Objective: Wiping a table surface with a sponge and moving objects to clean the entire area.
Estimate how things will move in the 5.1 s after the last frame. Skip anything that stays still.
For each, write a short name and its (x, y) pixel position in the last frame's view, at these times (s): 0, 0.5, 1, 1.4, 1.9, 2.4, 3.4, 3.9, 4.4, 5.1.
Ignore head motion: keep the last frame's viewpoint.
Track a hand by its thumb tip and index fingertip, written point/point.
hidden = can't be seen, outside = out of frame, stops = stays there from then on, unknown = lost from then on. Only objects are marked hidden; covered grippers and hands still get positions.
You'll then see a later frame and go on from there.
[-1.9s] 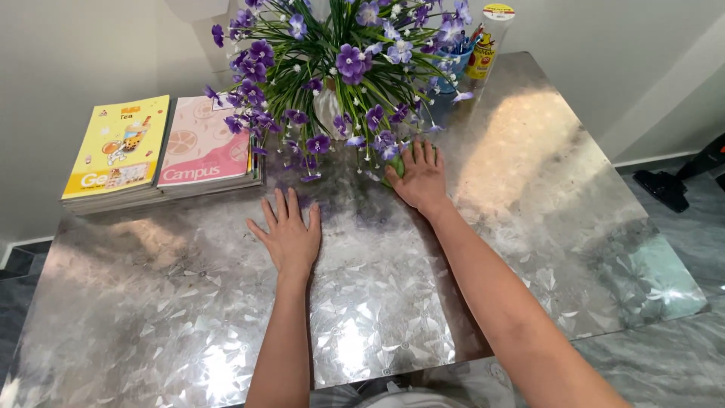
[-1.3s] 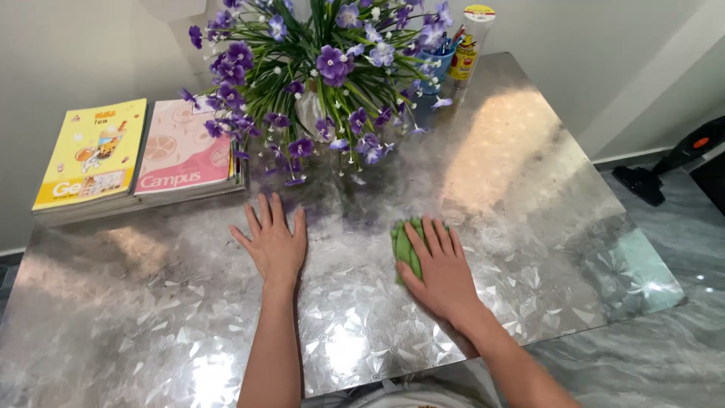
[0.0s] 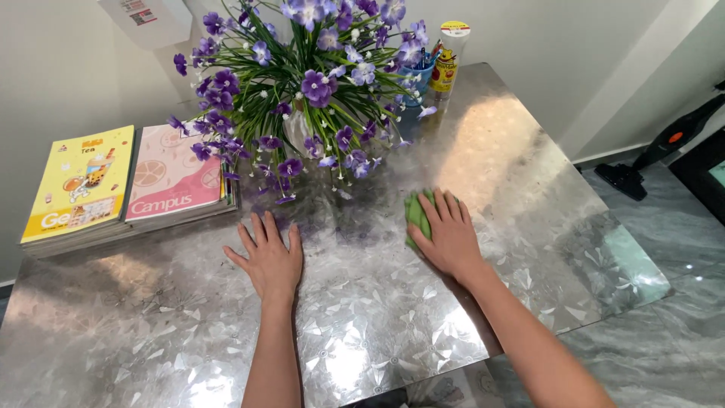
green cleaning cloth: (421, 216) (400, 202) (520, 144) (493, 151) (367, 191) (456, 150) (406, 172) (449, 152) (516, 142) (382, 182)
right hand: (407, 228)/(418, 196) (387, 212)/(393, 183) (508, 145)/(522, 126) (481, 149)/(499, 132) (352, 204)/(362, 183) (443, 152)/(453, 132) (390, 178)/(402, 155) (438, 158)/(442, 134) (504, 141)/(527, 128) (367, 192)/(376, 163)

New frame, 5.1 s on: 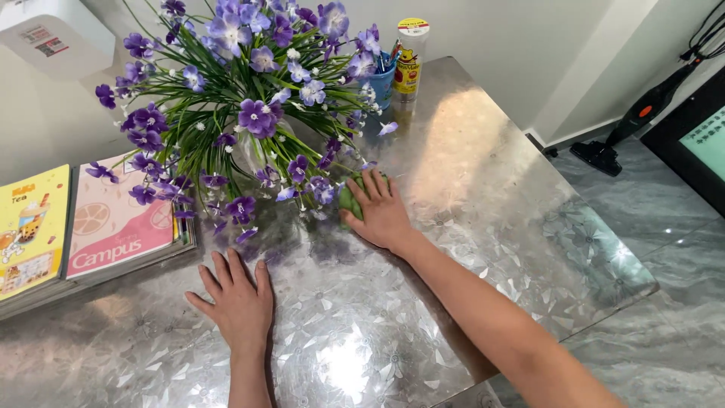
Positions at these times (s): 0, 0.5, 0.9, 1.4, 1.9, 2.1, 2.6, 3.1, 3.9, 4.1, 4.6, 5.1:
green cleaning cloth: (355, 198) (456, 167) (506, 156) (402, 200) (436, 208) (496, 185) (507, 194) (420, 255) (553, 212) (507, 239) (465, 284) (552, 215)
left hand: (261, 267)/(229, 251) (259, 265)/(229, 251) (260, 265)/(230, 251) (260, 262)/(229, 250) (336, 244)/(308, 228) (338, 247)/(308, 227) (338, 246)/(308, 226) (339, 250)/(310, 230) (372, 280)/(336, 252) stops
right hand: (340, 212)/(347, 178) (442, 174)/(448, 145) (491, 156)/(520, 139) (382, 215)/(399, 182) (420, 223)/(425, 190) (476, 190)/(491, 166) (486, 195)/(513, 177) (401, 273)/(415, 233) (535, 212)/(567, 194) (489, 243)/(516, 216) (446, 298)/(462, 256) (536, 221)/(557, 194)

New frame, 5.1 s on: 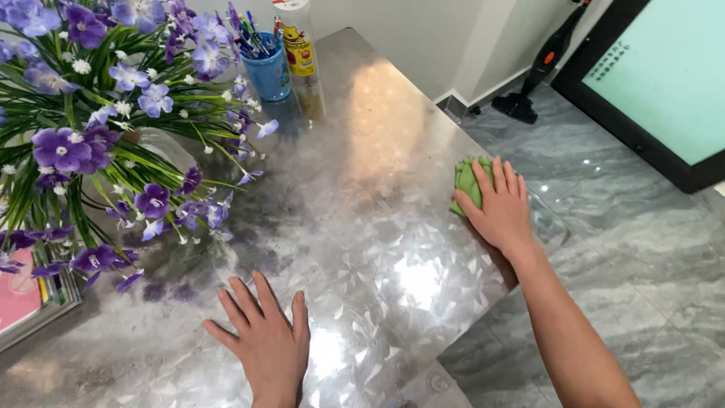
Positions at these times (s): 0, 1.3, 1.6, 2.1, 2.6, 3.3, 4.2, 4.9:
green cleaning cloth: (472, 184) (510, 206) (504, 204) (406, 131) (400, 134) (478, 248) (363, 130) (445, 274)
left hand: (301, 298)/(255, 274) (328, 268)/(286, 241) (335, 234)/(295, 215) stops
right hand: (459, 193)/(475, 161) (496, 216)/(512, 183) (485, 217)/(503, 183) (389, 140)/(402, 112) (383, 146)/(396, 118) (461, 267)/(471, 223) (348, 141)/(361, 112) (434, 295)/(436, 250)

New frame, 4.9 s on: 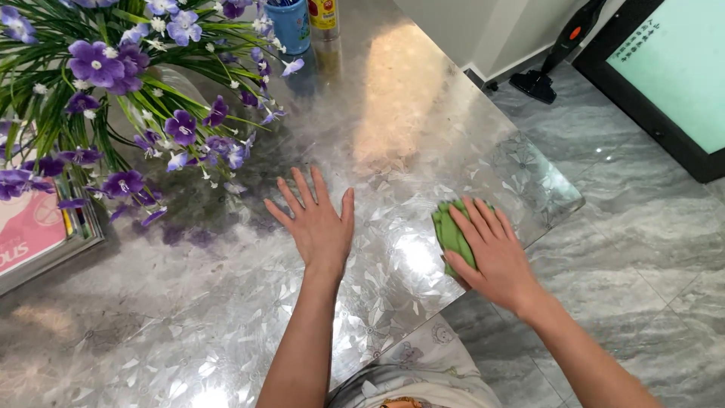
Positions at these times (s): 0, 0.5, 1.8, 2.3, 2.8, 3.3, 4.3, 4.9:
green cleaning cloth: (457, 233) (408, 188) (417, 239) (371, 191) (319, 116) (361, 212) (301, 156) (323, 206)
left hand: (351, 191)/(313, 171) (352, 190)/(313, 170) (344, 190)/(313, 170) (341, 189)/(313, 171) (339, 193)/(313, 173) (314, 212)/(280, 195) (300, 217)/(279, 196) (294, 214)/(274, 196)
right hand: (444, 253)/(449, 209) (397, 203)/(399, 165) (408, 261)/(407, 218) (365, 208)/(361, 172) (311, 127)/(313, 97) (355, 230)/(350, 191) (295, 172)/(287, 138) (317, 226)/(311, 187)

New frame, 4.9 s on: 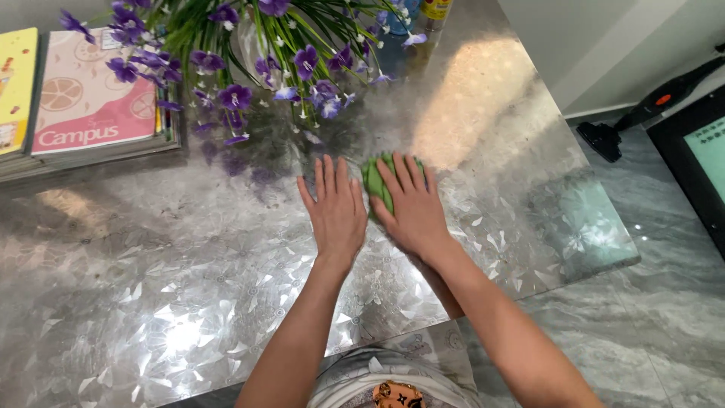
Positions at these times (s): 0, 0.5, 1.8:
green cleaning cloth: (383, 184) (399, 272) (354, 222)
left hand: (356, 182)/(342, 160) (338, 189)/(321, 159) (316, 186)/(297, 166)
right hand: (372, 200)/(377, 163) (388, 295)/(389, 248) (345, 242)/(346, 199)

